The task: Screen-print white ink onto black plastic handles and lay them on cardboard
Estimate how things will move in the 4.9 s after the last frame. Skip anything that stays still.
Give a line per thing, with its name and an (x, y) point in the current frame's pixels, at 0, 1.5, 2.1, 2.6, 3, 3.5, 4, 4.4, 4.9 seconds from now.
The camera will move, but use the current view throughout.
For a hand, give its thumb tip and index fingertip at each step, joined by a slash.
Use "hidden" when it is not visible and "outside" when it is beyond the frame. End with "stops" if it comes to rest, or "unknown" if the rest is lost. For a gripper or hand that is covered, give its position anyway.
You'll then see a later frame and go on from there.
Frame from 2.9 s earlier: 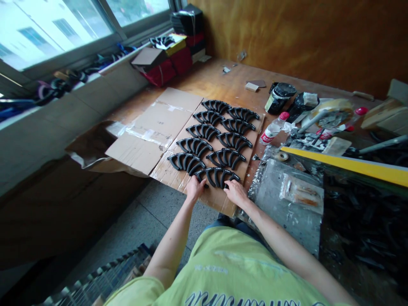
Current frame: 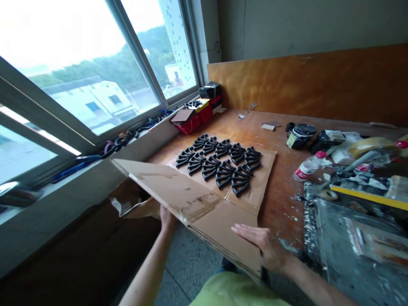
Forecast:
flattened cardboard sheet: (207, 187) (221, 177) (235, 186) (237, 189) stops
screen-printing frame with yellow edge: (373, 197) (373, 197) (373, 197) (373, 197) (373, 197) (373, 197) (373, 197) (373, 197) outside
right hand: (249, 246)/(233, 228) (285, 181)/(283, 176) (364, 253)/(353, 245) outside outside outside outside (391, 253)/(373, 242) unknown

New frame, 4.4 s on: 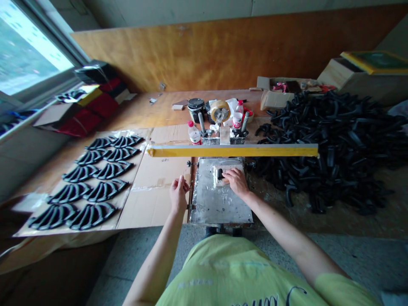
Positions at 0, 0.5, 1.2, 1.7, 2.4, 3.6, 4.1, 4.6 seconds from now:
screen-printing frame with yellow edge: (232, 151) (225, 176) (222, 188) (222, 188) (222, 188) (226, 151) (226, 151) (226, 183)
small ink-covered squeegee: (224, 136) (224, 136) (236, 156) (223, 158) (223, 177) (226, 138) stops
curved black plastic handle: (224, 175) hidden hidden hidden hidden hidden (176, 195) (176, 195)
curved black plastic handle: hidden hidden hidden hidden hidden (267, 169) (230, 176) hidden
left hand: (183, 176)/(184, 184) (176, 162)/(189, 165) (198, 187)/(197, 183) stops

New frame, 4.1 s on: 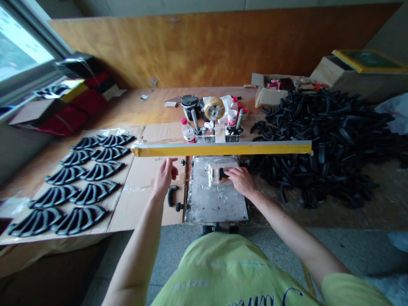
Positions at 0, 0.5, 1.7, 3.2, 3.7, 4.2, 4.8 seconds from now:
screen-printing frame with yellow edge: (222, 150) (220, 182) (219, 188) (219, 149) (224, 149) (220, 187) (220, 187)
small ink-covered squeegee: (220, 133) (220, 133) (216, 154) (220, 133) (220, 133) (220, 133) (218, 172)
curved black plastic handle: (225, 174) hidden hidden (163, 199) stops
curved black plastic handle: hidden hidden hidden (251, 174) (219, 174) hidden hidden
left hand: (170, 160)/(178, 167) (178, 169)/(188, 168) (190, 183)/(189, 176) (166, 175)/(168, 181) (170, 144)/(182, 148) (191, 182)/(188, 175) (193, 183)/(192, 178)
right hand: (232, 176)/(227, 173) (249, 160)/(245, 158) (216, 161)/(213, 151) (252, 176)/(247, 172) (223, 177)/(218, 174) (228, 150)/(228, 138) (221, 175)/(220, 177)

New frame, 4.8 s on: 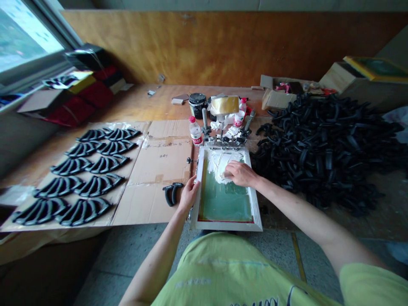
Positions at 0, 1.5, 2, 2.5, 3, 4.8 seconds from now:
screen-printing frame with yellow edge: (226, 187) (238, 151) (238, 151) (232, 184) (226, 186) (237, 151)
small ink-covered squeegee: (227, 173) (234, 136) (234, 136) (234, 136) (226, 165) (233, 136)
curved black plastic handle: hidden (281, 187) (233, 175) hidden hidden (149, 205)
left hand: (199, 182)/(198, 176) (162, 192)/(165, 201) (169, 161)/(175, 169) (187, 167)/(196, 168) (200, 183)/(197, 176) (155, 200)/(160, 212)
right hand: (228, 176)/(227, 177) (277, 190)/(281, 184) (239, 179)/(232, 175) (253, 165)/(248, 159) (229, 167)/(226, 168) (274, 175)/(265, 174)

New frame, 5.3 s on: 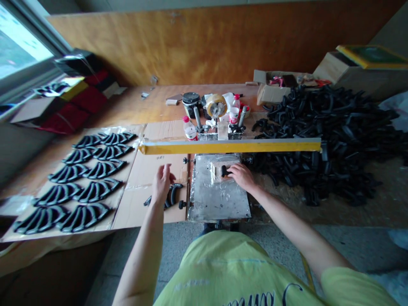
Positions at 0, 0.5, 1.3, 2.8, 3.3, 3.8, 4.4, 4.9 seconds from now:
screen-printing frame with yellow edge: (229, 146) (224, 180) (221, 185) (227, 146) (227, 146) (225, 177) (222, 185) (221, 185)
small ink-covered squeegee: (223, 131) (223, 131) (217, 166) (221, 134) (221, 134) (221, 134) (218, 170) (220, 171)
curved black plastic handle: (228, 173) hidden hidden (145, 214) (142, 210) stops
curved black plastic handle: hidden hidden hidden (278, 170) (226, 172) hidden hidden hidden
left hand: (166, 167)/(171, 169) (180, 166)/(191, 165) (195, 181)/(194, 176) (149, 209)/(156, 215) (166, 172)/(169, 176) (179, 168)/(190, 167) (197, 188)/(194, 180) (196, 187)/(194, 179)

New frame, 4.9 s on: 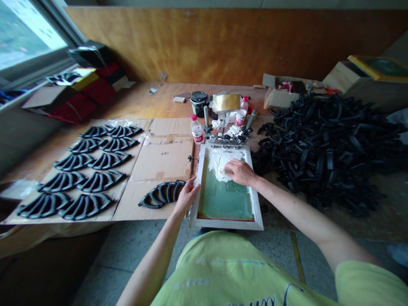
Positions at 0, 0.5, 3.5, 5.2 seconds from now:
screen-printing frame with yellow edge: (226, 185) (244, 159) (231, 181) (246, 149)
small ink-covered squeegee: (227, 171) (229, 135) stops
left hand: (201, 185)/(198, 178) (183, 147)/(195, 148) (185, 165)/(196, 167) (179, 142)/(195, 143)
right hand: (226, 171)/(223, 169) (253, 147)/(253, 146) (265, 154)/(262, 150) (250, 154)/(249, 152)

